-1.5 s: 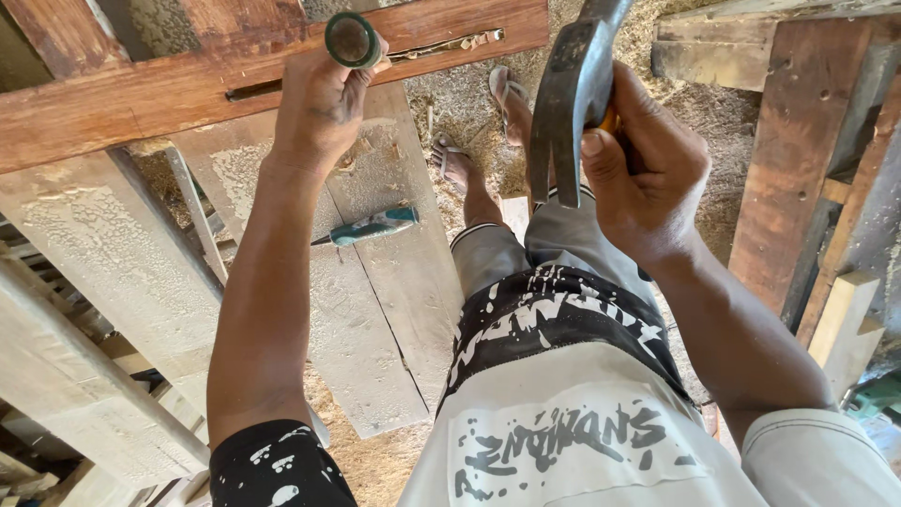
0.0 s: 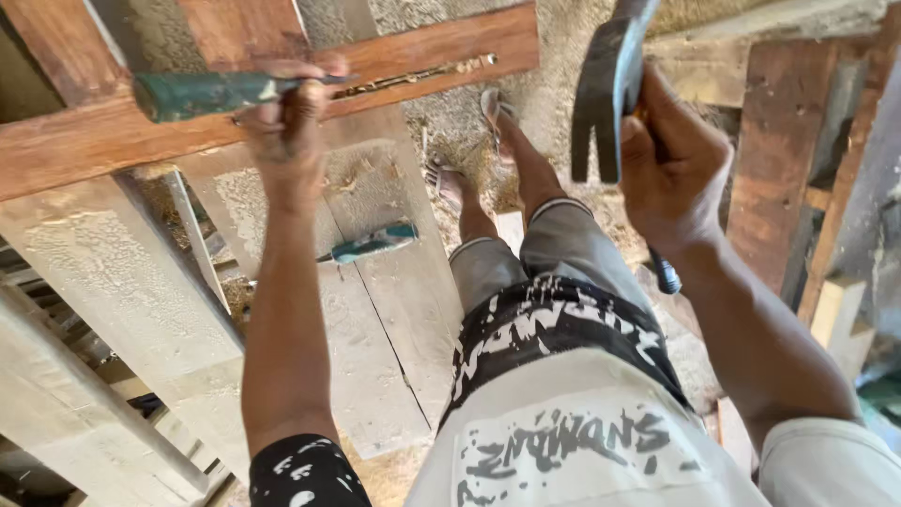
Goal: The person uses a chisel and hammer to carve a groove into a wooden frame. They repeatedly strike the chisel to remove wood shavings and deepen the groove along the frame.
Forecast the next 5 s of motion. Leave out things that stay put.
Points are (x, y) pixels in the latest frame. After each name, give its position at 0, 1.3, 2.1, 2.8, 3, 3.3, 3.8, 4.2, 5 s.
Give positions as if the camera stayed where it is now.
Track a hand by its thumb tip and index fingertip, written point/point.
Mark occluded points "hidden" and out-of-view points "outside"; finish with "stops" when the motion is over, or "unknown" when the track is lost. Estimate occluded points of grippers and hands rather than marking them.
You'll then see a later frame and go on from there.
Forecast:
green-handled chisel: (242, 92) (340, 84) (270, 91) (194, 98) (98, 127) (280, 225) (412, 242) (456, 103) (588, 56)
claw hammer with yellow and black handle: (626, 127) (579, 135) (434, 99) (722, 206) (723, 139) (759, 29) outside outside outside
left hand: (311, 99)/(308, 91) (374, 87)/(372, 80) (387, 87)/(382, 61) (254, 75)/(256, 74) (166, 77)/(160, 72) (312, 180)/(310, 181) (437, 197)/(428, 198) (468, 62)/(422, 75) (539, 21)/(530, 43)
right hand: (625, 113)/(639, 53) (564, 151)/(591, 85) (416, 118)/(414, 39) (718, 162)/(700, 153) (712, 104)/(692, 98) (726, 5)/(705, 3) outside outside outside

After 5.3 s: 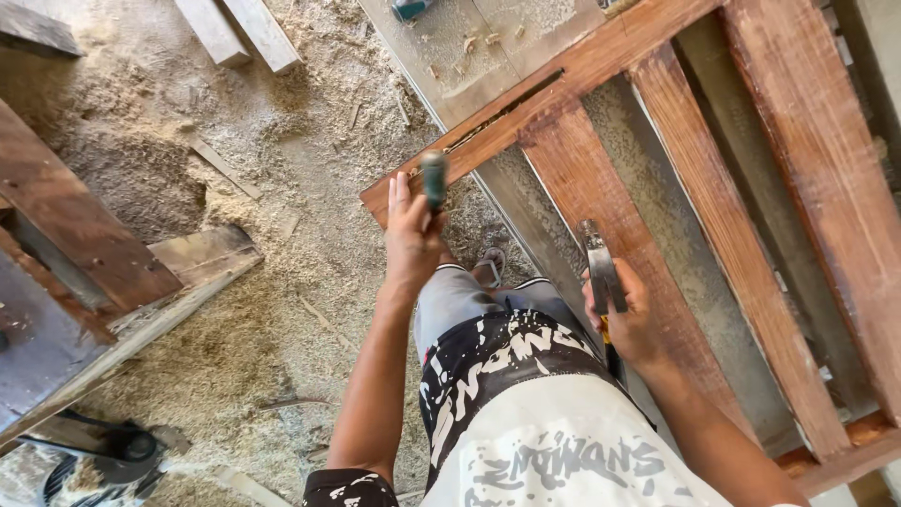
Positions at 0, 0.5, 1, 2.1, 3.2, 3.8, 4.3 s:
green-handled chisel: (434, 186) (370, 159) (387, 168) (418, 105) (460, 97) hidden hidden
claw hammer with yellow and black handle: (605, 299) (583, 207) (609, 202) (604, 75) (655, 109) (584, 103) (591, 100)
left hand: (443, 215)/(434, 203) (398, 181)/(400, 171) (430, 178)/(423, 176) (464, 123)/(463, 114) (481, 116)/(482, 111) (463, 132)/(465, 122) (457, 145)/(454, 140)
right hand: (601, 279)/(588, 276) (582, 183)/(572, 185) (583, 174)/(589, 170) (562, 64)/(552, 47) (641, 122)/(640, 90) (603, 146)/(606, 102) unknown

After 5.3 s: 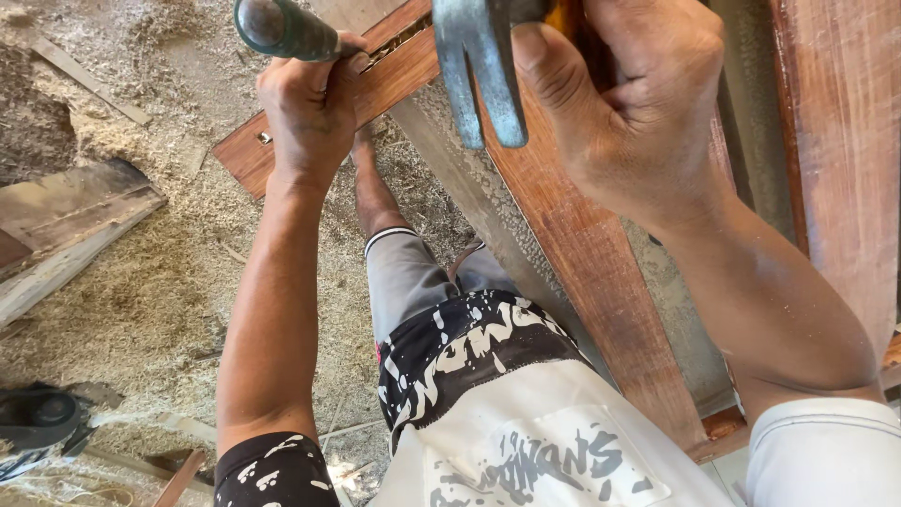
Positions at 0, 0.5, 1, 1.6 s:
green-handled chisel: (307, 37) (326, 38) (255, 48) (305, 42)
claw hammer with yellow and black handle: (542, 28) (509, 35) (426, 56) (511, 49)
left hand: (354, 53)/(355, 44) (353, 64)/(361, 58) (339, 62)/(340, 63) (345, 58)/(346, 50)
right hand: (530, 52)/(525, 49) (509, 73)/(501, 27) (436, 89)/(428, 1) (501, 78)/(485, 14)

